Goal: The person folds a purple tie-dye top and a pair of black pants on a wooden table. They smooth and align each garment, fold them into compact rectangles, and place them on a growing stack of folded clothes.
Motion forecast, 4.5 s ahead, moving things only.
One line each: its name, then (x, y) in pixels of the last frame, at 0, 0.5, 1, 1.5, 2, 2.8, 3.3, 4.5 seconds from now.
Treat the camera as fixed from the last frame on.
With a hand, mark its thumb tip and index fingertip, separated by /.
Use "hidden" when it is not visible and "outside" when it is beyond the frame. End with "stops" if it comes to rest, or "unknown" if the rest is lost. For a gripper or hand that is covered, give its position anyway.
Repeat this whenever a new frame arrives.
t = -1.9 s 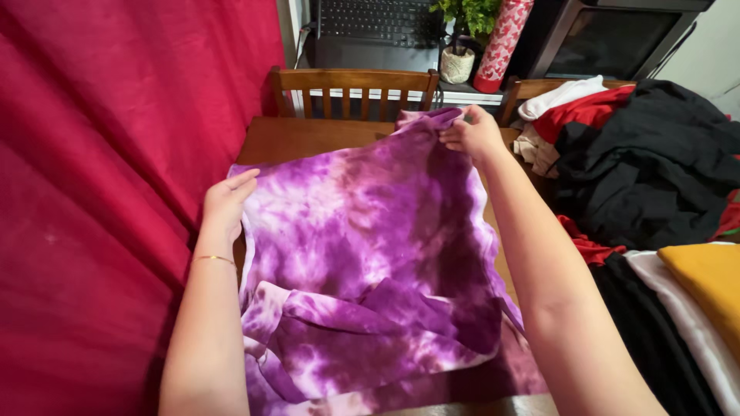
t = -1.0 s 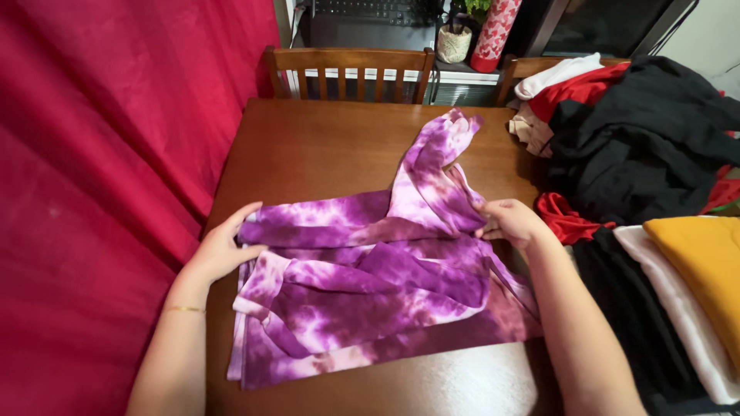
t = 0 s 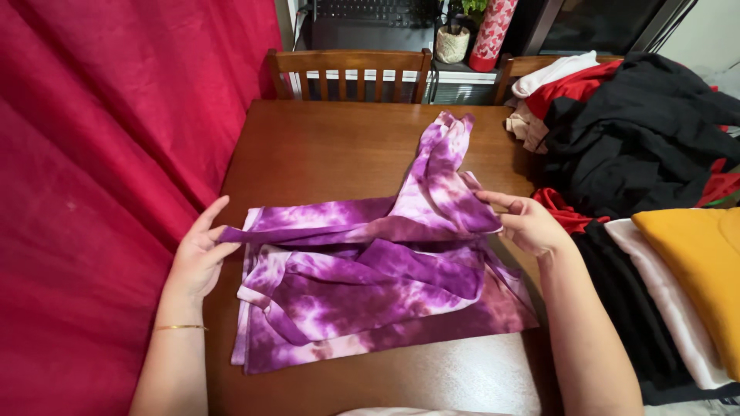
purple tie-dye top: (379, 272) (378, 271) (373, 272) (365, 268) (369, 265) (373, 267) (372, 264) (375, 245)
left hand: (234, 243)/(224, 199) (246, 222)/(250, 219) (266, 213)/(259, 212) (266, 210)/(258, 209) (269, 208)/(260, 209) (265, 210)/(259, 206) (265, 210)/(259, 206) (369, 193)/(381, 179)
right hand: (496, 223)/(476, 197) (496, 206)/(491, 202) (478, 180)/(480, 189) (457, 155)/(464, 152) (448, 126)/(433, 111) (479, 179)/(466, 164) (469, 182)/(460, 175) (425, 226)/(424, 212)

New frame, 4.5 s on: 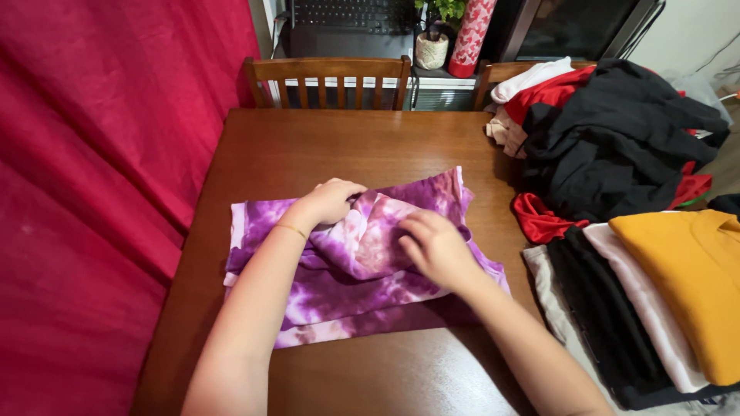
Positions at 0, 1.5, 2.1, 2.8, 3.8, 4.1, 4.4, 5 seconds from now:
left hand: (350, 206)/(362, 191) (232, 305)/(214, 274) (225, 295)/(206, 277) (378, 192)/(366, 191) (314, 222)/(308, 222) (214, 259)/(211, 256) (231, 314)/(231, 299) (249, 334)/(230, 283)
right hand: (407, 241)/(406, 226) (464, 251)/(463, 232) (460, 234)/(461, 220) (459, 231)/(459, 224) (457, 240)/(456, 227) (453, 246)/(448, 228) (452, 246)/(449, 227) (465, 236)/(463, 229)

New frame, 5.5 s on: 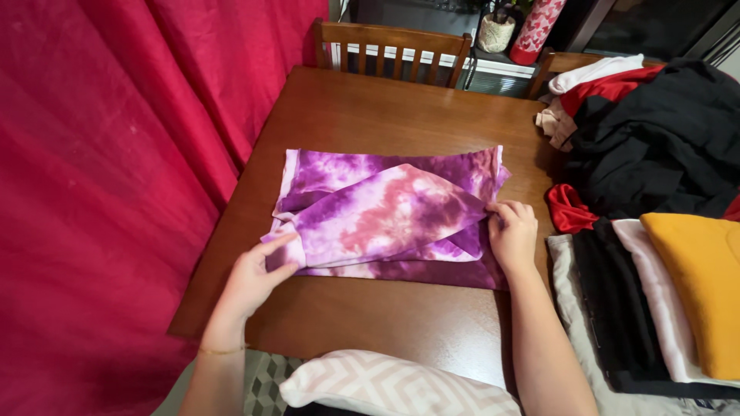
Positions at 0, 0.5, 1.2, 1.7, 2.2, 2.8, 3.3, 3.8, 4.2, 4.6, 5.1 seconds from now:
left hand: (301, 265)/(299, 233) (292, 254)/(292, 223) (300, 171)/(295, 155) (318, 170)/(310, 153) (293, 201)/(288, 194) (292, 216)/(285, 215) (289, 208)/(286, 209) (285, 190)/(269, 190) (312, 213)/(293, 211) (307, 211)/(297, 174) (348, 188)/(347, 135)
right hand: (494, 215)/(490, 208) (521, 216)/(515, 211) (496, 177)/(491, 169) (501, 187)/(508, 157) (507, 213)/(506, 189) (472, 219)/(464, 203) (418, 170)/(409, 165) (409, 177)/(408, 167) (353, 231)/(361, 196) (373, 224)/(376, 196) (462, 213)/(439, 203)

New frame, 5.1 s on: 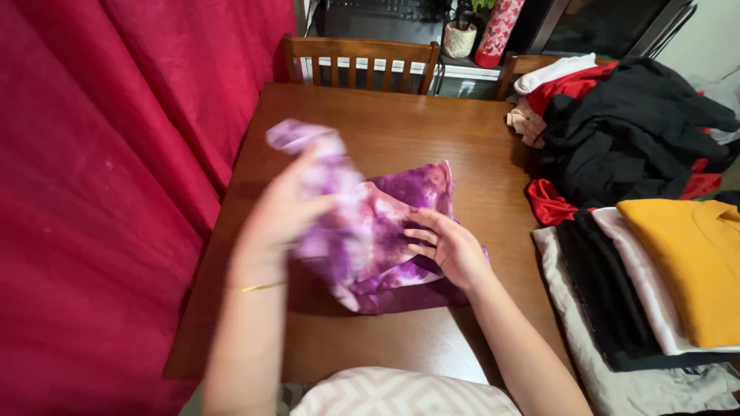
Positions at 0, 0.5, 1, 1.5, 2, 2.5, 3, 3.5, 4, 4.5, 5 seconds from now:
purple tie-dye top: (376, 231) (419, 238) (419, 240) (423, 235) (414, 234) (414, 234) (414, 234) (428, 227) (487, 174) (432, 238) (427, 236)
left hand: (330, 206)/(324, 153) (415, 234)/(416, 210) (416, 268)/(409, 232) (417, 263)/(407, 224) (419, 265)/(406, 225) (419, 261)/(403, 223) (398, 239)/(376, 202) (410, 209)/(371, 162) (498, 202)/(556, 170) (428, 297)/(457, 276) (370, 248)/(349, 251)
right hand: (443, 219)/(419, 212) (460, 230)/(447, 215) (463, 237)/(455, 220) (446, 192)/(441, 175) (440, 189)/(435, 172) (427, 185)/(441, 163) (406, 231)/(415, 201) (419, 221)/(429, 198) (485, 204)/(462, 190) (523, 210)/(488, 208) (491, 224)/(490, 233)

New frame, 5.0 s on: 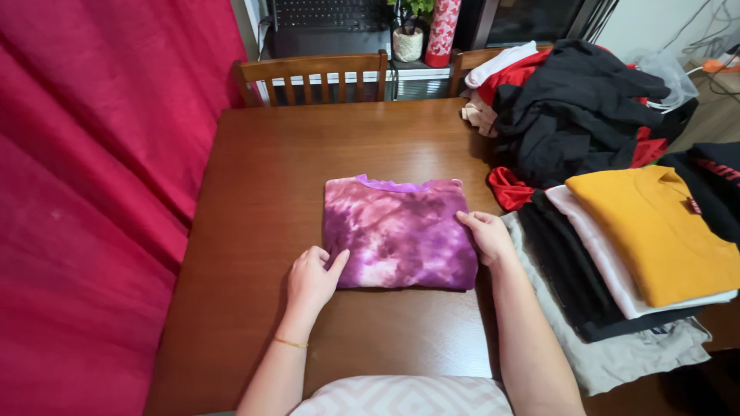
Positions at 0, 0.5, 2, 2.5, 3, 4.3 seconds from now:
purple tie-dye top: (399, 233) (397, 237) (561, 204) outside (737, 228) (694, 224)
left hand: (343, 253)/(324, 259) (338, 254)/(320, 245) (448, 189)/(463, 151) (645, 125)/(644, 98) (587, 162)/(583, 141) (423, 205)/(420, 195)
right hand: (461, 213)/(461, 222) (453, 229)/(476, 239) (600, 267)/(598, 223) outside outside (605, 213)/(630, 195)

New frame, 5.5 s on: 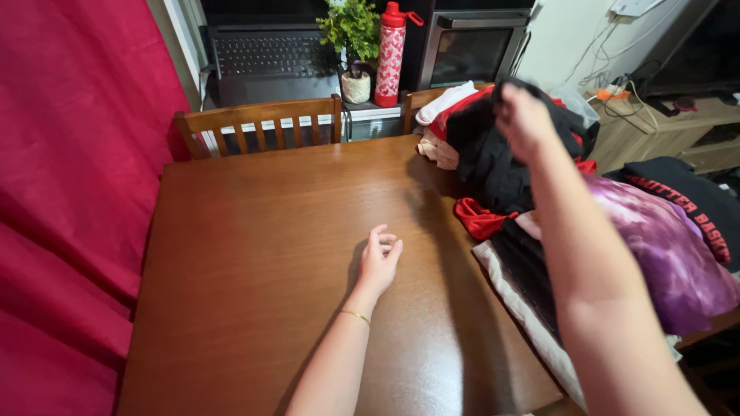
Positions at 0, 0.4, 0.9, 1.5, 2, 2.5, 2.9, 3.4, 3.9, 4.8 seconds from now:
black drawstring pants: (503, 148) (497, 102) (359, 205) (327, 228) (306, 242) (313, 247) (315, 252) (325, 263) (297, 267) (359, 137)
left hand: (399, 243)/(385, 226) (397, 241)/(382, 223) (397, 241)/(373, 217) (360, 230)/(341, 214) (271, 266)/(253, 250) (275, 230)/(241, 222) (274, 246)/(268, 241) (105, 322)/(49, 312) (376, 249)/(396, 232) (212, 58)/(187, 43)
right hand: (507, 88)/(502, 91) outside (377, 136)/(350, 110) (412, 242)/(415, 223) (392, 265)/(392, 256) (395, 264)/(411, 256) (405, 257)/(415, 255) (421, 243)/(446, 224) (397, 285)/(404, 269) (501, 74)/(505, 70)

